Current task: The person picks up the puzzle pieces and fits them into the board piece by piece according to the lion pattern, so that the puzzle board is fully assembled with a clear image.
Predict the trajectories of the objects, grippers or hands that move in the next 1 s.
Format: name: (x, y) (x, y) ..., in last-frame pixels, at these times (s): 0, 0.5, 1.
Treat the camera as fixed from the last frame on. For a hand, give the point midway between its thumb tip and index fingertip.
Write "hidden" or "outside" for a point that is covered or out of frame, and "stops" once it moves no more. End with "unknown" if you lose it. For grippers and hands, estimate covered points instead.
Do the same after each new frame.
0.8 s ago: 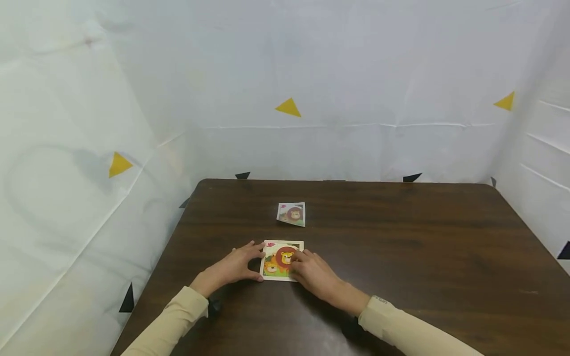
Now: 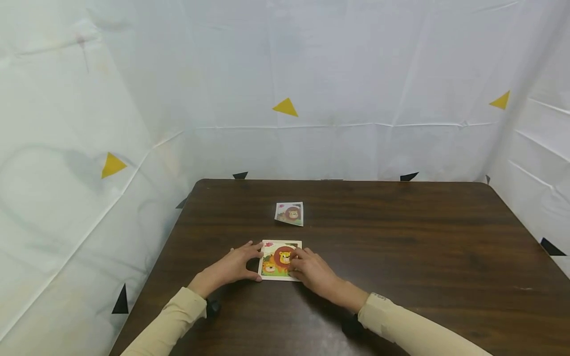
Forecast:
right hand: (291, 269) (290, 268) (307, 256)

